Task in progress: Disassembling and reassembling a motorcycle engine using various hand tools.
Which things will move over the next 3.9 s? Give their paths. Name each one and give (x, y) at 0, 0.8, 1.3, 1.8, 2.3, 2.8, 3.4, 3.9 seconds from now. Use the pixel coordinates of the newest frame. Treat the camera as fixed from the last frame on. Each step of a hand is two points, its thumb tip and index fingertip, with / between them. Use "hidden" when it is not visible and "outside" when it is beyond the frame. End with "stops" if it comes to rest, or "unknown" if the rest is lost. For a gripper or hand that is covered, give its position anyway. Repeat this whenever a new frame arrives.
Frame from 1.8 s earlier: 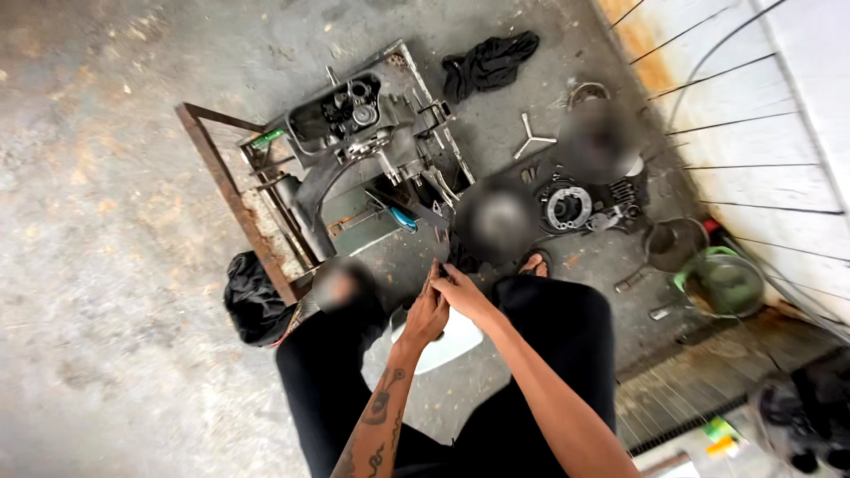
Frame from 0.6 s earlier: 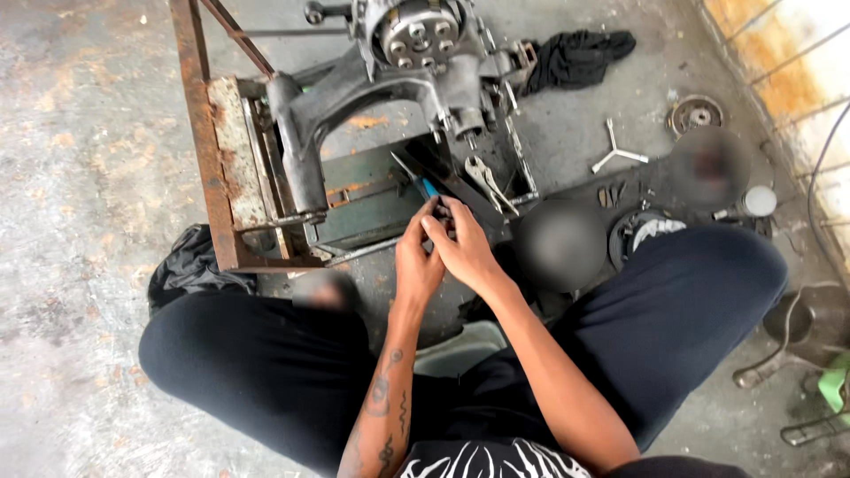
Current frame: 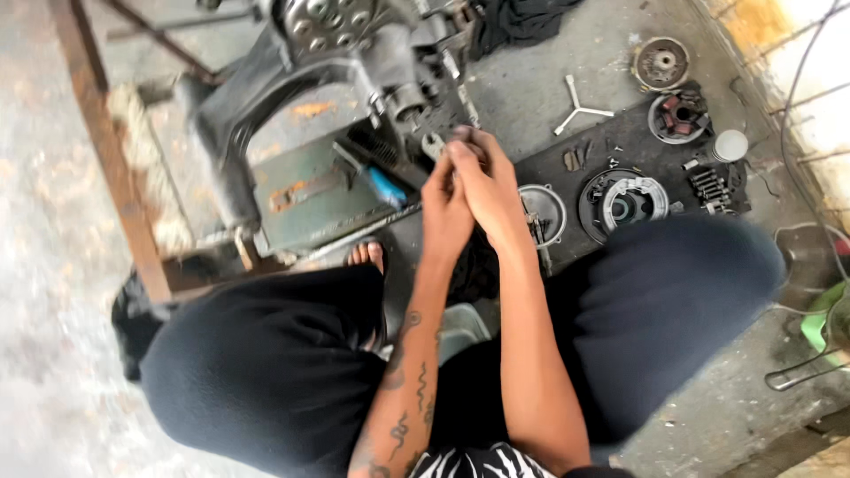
silver Y-shaped socket wrench: (578, 109) (569, 108) (543, 71) (581, 40) (541, 60) (476, 5) outside outside
left hand: (462, 166)/(460, 139) (527, 127)/(531, 127) (555, 88)/(550, 100) (574, 65)/(562, 101) (496, 99)/(499, 96) (445, 85)/(449, 89) outside outside
right hand: (438, 157)/(445, 140) (538, 136)/(552, 145) (514, 135)/(511, 131) (619, 72)/(596, 79) (576, 70)/(526, 93) (497, 84)/(477, 89) outside outside

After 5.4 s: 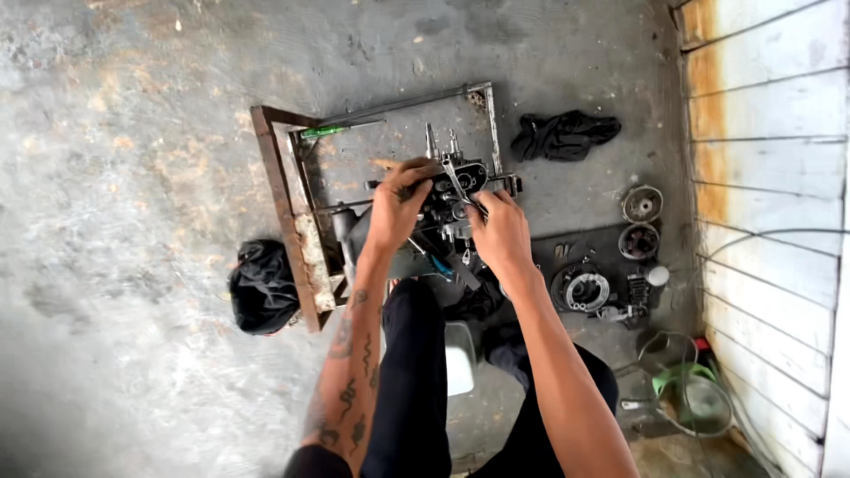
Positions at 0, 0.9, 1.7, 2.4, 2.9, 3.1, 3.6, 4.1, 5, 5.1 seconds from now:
silver Y-shaped socket wrench: (461, 193) (455, 202) (457, 217) (450, 224) (446, 228) (468, 222) (479, 205) (509, 187) (487, 185) (489, 182)
left hand: (434, 182)/(443, 174) (435, 165)/(440, 169) (430, 221)/(429, 224) (494, 246)/(507, 253) (507, 254)/(507, 249) (465, 251)/(455, 243) (471, 195)/(466, 189) (502, 205)/(493, 197) (479, 145)/(478, 140) (482, 148)/(480, 143)
right hand: (467, 213)/(470, 206) (465, 218)/(464, 215) (496, 195)/(507, 234) (414, 201)/(437, 198) (451, 225)/(450, 218) (476, 226)/(484, 202) (496, 224)/(492, 217) (521, 189)/(513, 182) (500, 198)/(495, 198) (506, 197)/(499, 197)

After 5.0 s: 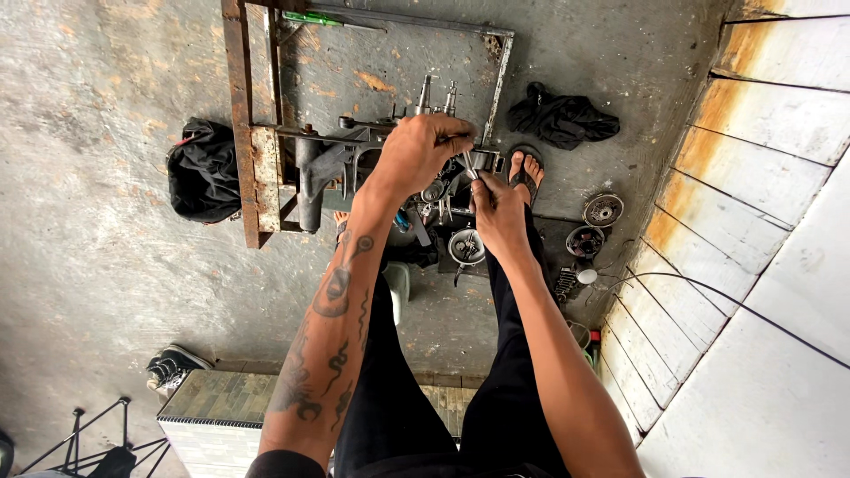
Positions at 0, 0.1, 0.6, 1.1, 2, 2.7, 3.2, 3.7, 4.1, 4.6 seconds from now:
left hand: (473, 136)/(476, 126) (475, 140)/(476, 130) (457, 178)/(457, 169) (486, 208)/(479, 209) (473, 148)/(476, 139) (467, 138)/(453, 149) (462, 165)/(454, 165) (491, 188)/(480, 195) (471, 137)/(473, 130) (506, 216)/(491, 210)
right hand: (476, 182)/(473, 174) (482, 183)/(477, 176) (484, 176)/(480, 166) (465, 158)/(460, 151) (493, 199)/(492, 209) (500, 171)/(495, 181) (504, 177)/(506, 198) (474, 155)/(486, 153) (506, 182)/(499, 205) (449, 143)/(459, 133)

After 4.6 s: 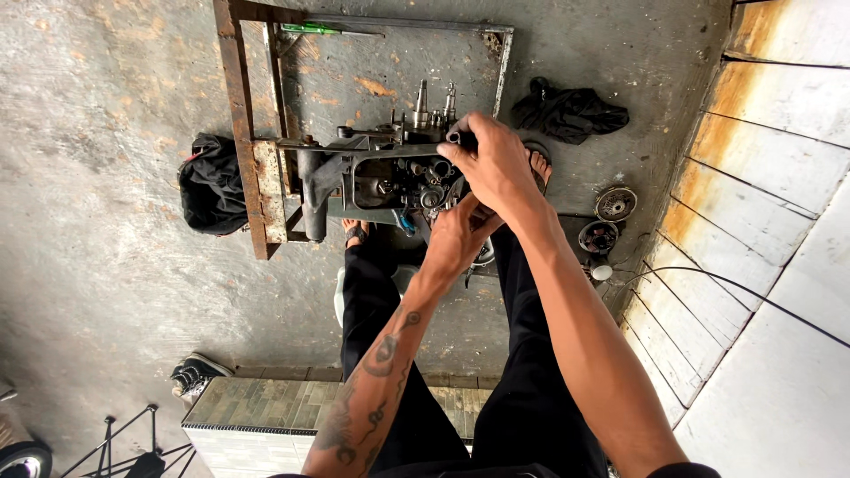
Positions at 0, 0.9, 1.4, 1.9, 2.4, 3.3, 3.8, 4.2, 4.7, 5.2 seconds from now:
left hand: (506, 218)/(491, 212) (463, 222)/(458, 208) (471, 148)/(467, 154) (469, 183)/(456, 184) (463, 154)/(454, 169) (486, 190)/(471, 196) (468, 144)/(472, 139) (495, 218)/(477, 209) (491, 137)/(493, 132) (494, 222)/(477, 214)
right hand: (443, 147)/(453, 136) (517, 131)/(515, 142) (497, 188)/(488, 205) (515, 149)/(513, 157) (505, 155)/(504, 147) (473, 147)/(478, 132) (505, 191)/(500, 201) (473, 126)/(477, 128) (475, 211)/(465, 219) (485, 133)/(485, 131)

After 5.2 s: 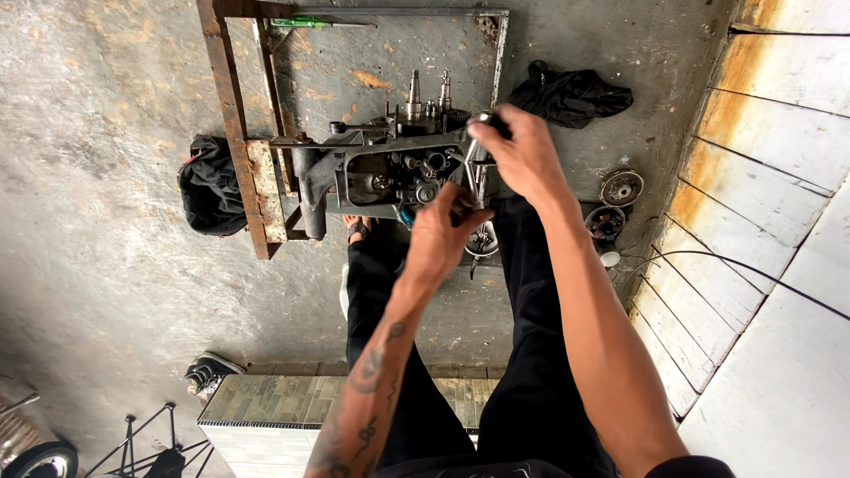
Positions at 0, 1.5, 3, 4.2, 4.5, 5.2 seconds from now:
left hand: (493, 217)/(475, 208) (483, 117)/(479, 101) (446, 175)/(442, 164) (462, 206)/(450, 197) (472, 197)/(472, 196) (451, 176)/(445, 170)
right hand: (480, 124)/(481, 122) (478, 197)/(472, 201) (507, 158)/(509, 169) (516, 134)/(513, 143) (475, 121)/(481, 120) (514, 161)/(507, 169)

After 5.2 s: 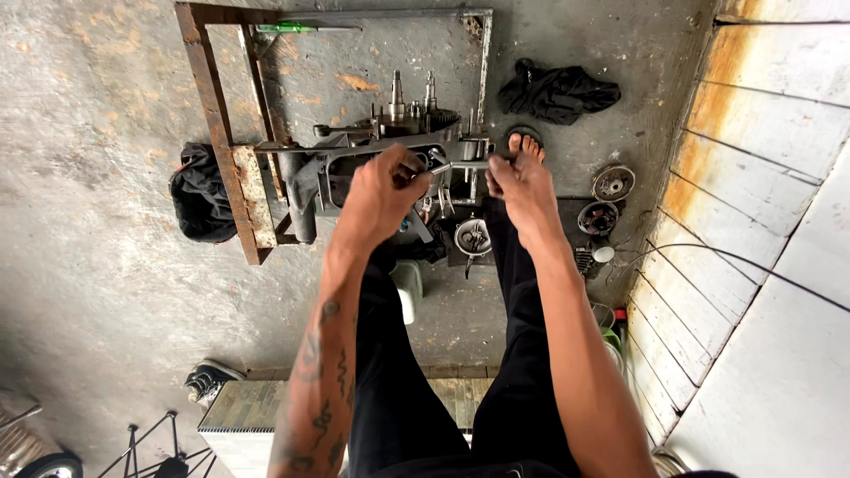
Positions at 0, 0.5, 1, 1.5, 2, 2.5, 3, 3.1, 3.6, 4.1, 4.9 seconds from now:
silver Y-shaped socket wrench: (453, 165) (434, 213) (409, 198) (411, 186) (408, 184) (406, 181) (420, 174) (421, 174) (408, 181) (405, 182) (404, 187)
left hand: (430, 180)/(424, 174) (414, 242)/(409, 238) (383, 201)/(379, 198) (392, 150)/(392, 152) (408, 146)/(412, 146) (435, 230)/(426, 221) (446, 135)/(441, 106) (429, 133)/(432, 130) (436, 235)/(419, 221) (411, 137)/(410, 135) (421, 240)/(410, 233)
right hand: (495, 163)/(489, 170) (482, 209)/(472, 207) (444, 209)/(440, 204) (440, 204)/(436, 202) (425, 217)/(429, 215) (391, 158)/(392, 143) (440, 221)/(427, 217) (448, 212)/(433, 213) (415, 150)/(414, 147) (409, 176)/(420, 175) (403, 153)/(402, 149)

